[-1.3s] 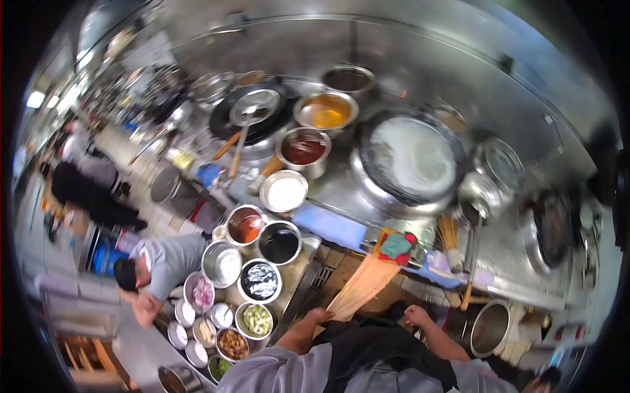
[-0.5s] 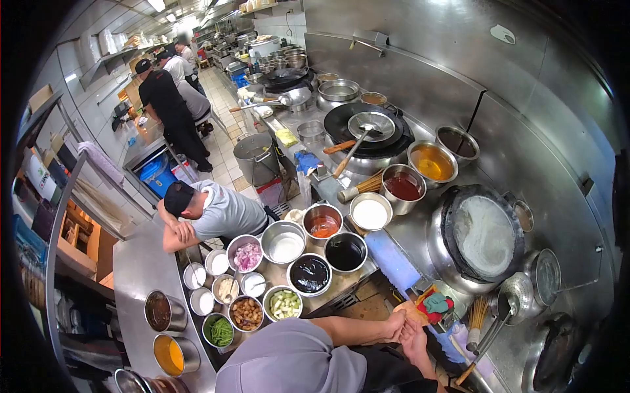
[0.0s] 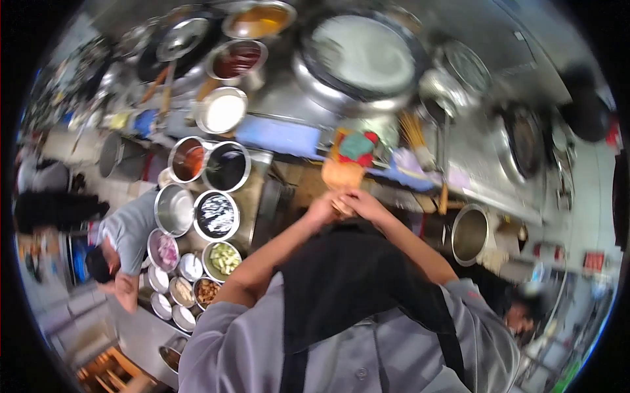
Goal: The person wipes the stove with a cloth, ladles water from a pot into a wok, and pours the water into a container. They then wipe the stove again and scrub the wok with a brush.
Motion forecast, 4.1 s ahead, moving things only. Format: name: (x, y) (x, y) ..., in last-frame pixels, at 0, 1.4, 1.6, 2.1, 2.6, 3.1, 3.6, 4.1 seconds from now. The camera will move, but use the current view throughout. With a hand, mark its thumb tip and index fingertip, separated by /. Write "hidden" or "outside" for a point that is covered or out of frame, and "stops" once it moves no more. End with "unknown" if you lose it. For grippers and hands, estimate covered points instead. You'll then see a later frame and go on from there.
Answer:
long metal ladle with wooden handle: (446, 152) (446, 152) (446, 152) (446, 152) (446, 152) (446, 152) (448, 149) (481, 98)
left hand: (340, 192)/(351, 188) (346, 179)/(356, 187) (314, 188)/(311, 187) (266, 88)/(272, 88) (300, 106)/(308, 110) (279, 106)/(273, 102) (353, 200)/(353, 198) (319, 206)/(315, 208)
right hand: (342, 198)/(339, 199) (351, 192)/(341, 196) (358, 204)/(349, 206) (395, 229)/(389, 231) (388, 224)/(383, 226) (387, 225)/(384, 228) (442, 189)/(436, 193) (461, 116)/(460, 115)

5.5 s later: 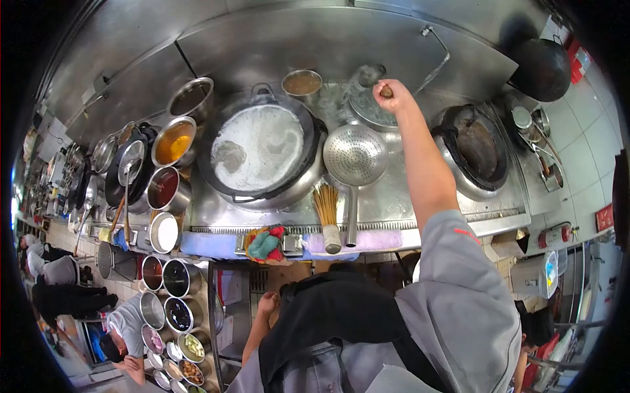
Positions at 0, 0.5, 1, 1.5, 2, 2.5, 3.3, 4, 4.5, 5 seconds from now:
long metal ladle with wooden handle: (376, 83) (399, 129) (417, 152) (415, 169) (401, 124) (420, 135) (438, 81) (384, 108) (393, 79) (398, 104)
left hand: (276, 294)/(277, 294) (276, 295)/(275, 294) (278, 293)/(277, 293) (277, 296)/(277, 296) (278, 297)/(278, 296) (275, 311)/(276, 310) (281, 290)/(281, 290) (268, 319)/(270, 319) (270, 304)/(272, 303) (269, 301)/(270, 300)
right hand: (379, 81)/(384, 85) (408, 130)/(411, 133) (435, 177)/(425, 173) (428, 210)/(423, 206) (398, 140)/(398, 144) (440, 167)/(431, 163) (437, 121)/(437, 117) (390, 93)/(391, 96) (389, 99)/(387, 103) (413, 82)/(412, 84)

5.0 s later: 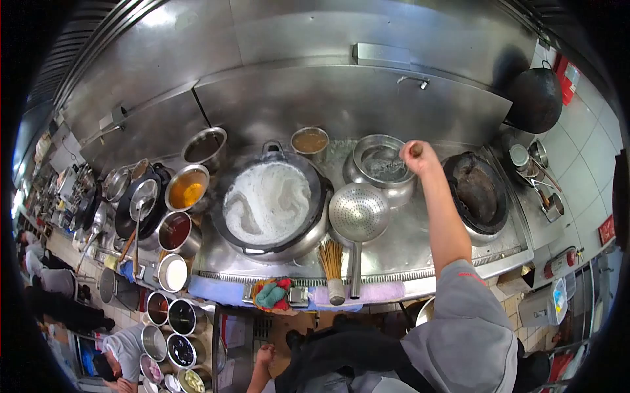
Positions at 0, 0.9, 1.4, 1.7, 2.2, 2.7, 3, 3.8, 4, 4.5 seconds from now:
long metal ladle with wooden handle: (399, 162) (394, 166) (412, 168) (392, 181) (409, 143) (393, 176) (413, 120) (395, 119) (393, 136) (380, 112)
left hand: (273, 347)/(274, 346) (275, 348)/(276, 348) (275, 361)/(278, 361) (271, 349)/(273, 349) (276, 357)/(279, 357) (270, 352)/(272, 352) (274, 354)/(275, 354) (266, 357)/(266, 356) (273, 367)/(275, 366) (265, 348)/(266, 347)
right hand: (411, 142)/(410, 143) (408, 149)/(411, 150) (406, 198)/(405, 197) (400, 178)/(402, 179) (395, 170)/(393, 167) (405, 168)/(407, 171) (429, 138)/(432, 139) (395, 156)/(402, 143) (395, 168)/(401, 154) (382, 153)/(389, 137)

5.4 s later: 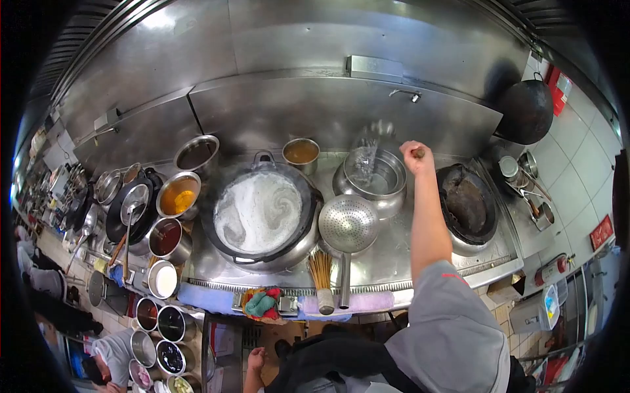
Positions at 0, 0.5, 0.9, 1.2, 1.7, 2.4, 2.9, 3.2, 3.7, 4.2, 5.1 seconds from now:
long metal ladle with wooden handle: (394, 141) (387, 133) (372, 114) (366, 152) (371, 128) (391, 199) (404, 136) (394, 181) (394, 149) (417, 207) (353, 284)
left hand: (263, 349)/(263, 347) (255, 367)/(259, 366) (257, 363)/(258, 362) (263, 375)/(262, 378) (256, 369)/(257, 367) (260, 363)/(261, 361) (265, 359)/(268, 358) (264, 369)/(266, 369) (266, 368)/(268, 367) (261, 369)/(262, 369) (250, 263)/(248, 262)
right hand: (414, 141)/(418, 145) (385, 165)/(388, 159) (362, 150)/(375, 137) (376, 179)/(380, 163) (372, 173)/(380, 156) (385, 225)/(387, 226) (402, 146)/(404, 148) (389, 200)/(387, 200) (409, 146)/(412, 148) (410, 227)/(412, 227) (360, 320)/(368, 311)

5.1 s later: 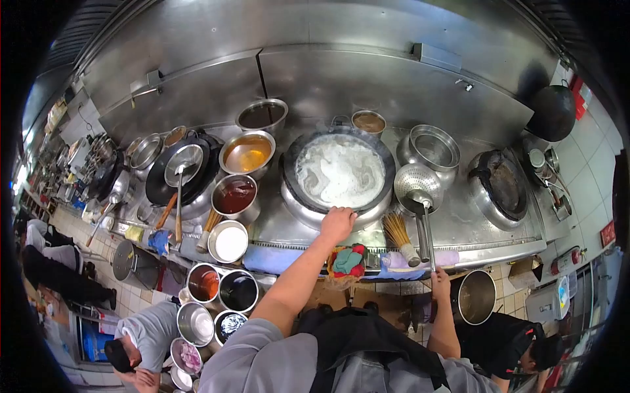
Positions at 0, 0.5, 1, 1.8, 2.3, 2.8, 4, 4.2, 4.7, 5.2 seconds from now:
green cloth: (346, 260) (346, 260) (346, 260) (346, 260) (354, 259) (326, 290) (295, 330) (289, 336) (291, 344) (280, 331)
red and yellow cloth: (348, 270) (348, 270) (348, 270) (348, 270) (348, 270) (348, 270) (356, 267) (323, 242) (323, 260) (337, 297)
left hand: (355, 214)/(350, 214) (355, 213)/(350, 216) (355, 215)/(350, 215) (331, 254)/(330, 249) (358, 269)/(345, 247) (337, 286)/(336, 287) (292, 321)/(302, 323) (287, 327)/(297, 328) (290, 335)/(299, 334) (278, 323)/(288, 322)
right hand: (435, 274)/(441, 266) (472, 338)/(469, 339) (403, 310)/(401, 309) (400, 326)/(398, 328) (405, 313)/(404, 313) (406, 337)/(406, 336) (357, 256)/(356, 256) (323, 253)/(328, 248) (320, 266)/(319, 252) (344, 293)/(344, 292)

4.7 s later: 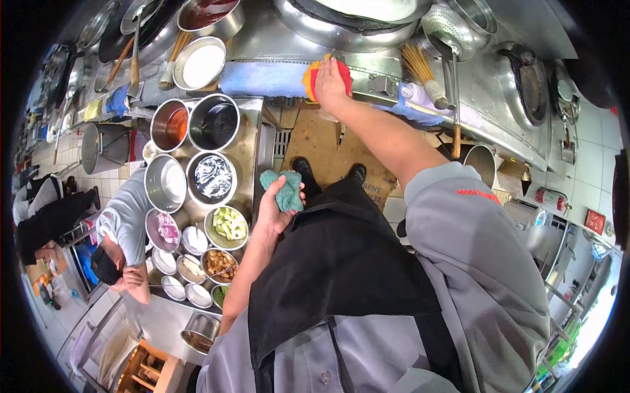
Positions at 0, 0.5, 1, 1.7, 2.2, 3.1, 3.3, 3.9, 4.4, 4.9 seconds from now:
green cloth: (285, 189) (270, 172) (300, 152) (289, 155) (262, 170) (275, 164) (277, 160) (299, 159) (294, 194) (336, 158)
red and yellow cloth: (325, 79) (343, 126) (381, 74) (377, 124) (307, 94) (343, 93) (357, 92) (355, 80) (349, 84) (349, 84)
left hand: (284, 176)/(295, 174) (268, 159)/(281, 157) (304, 137)/(313, 140) (293, 141)/(306, 141) (257, 157)/(272, 152) (272, 150)/(288, 148) (273, 147)/(289, 145) (315, 165)/(302, 149) (307, 198)/(295, 195) (346, 168)/(334, 153)
right hand: (324, 84)/(323, 67) (355, 120)/(353, 121) (375, 77)/(384, 65) (393, 123)/(386, 120) (315, 86)/(310, 86) (351, 88)/(349, 81) (381, 81)/(378, 70) (348, 101)/(352, 82) (430, 211)/(431, 211) (447, 150)/(436, 150)

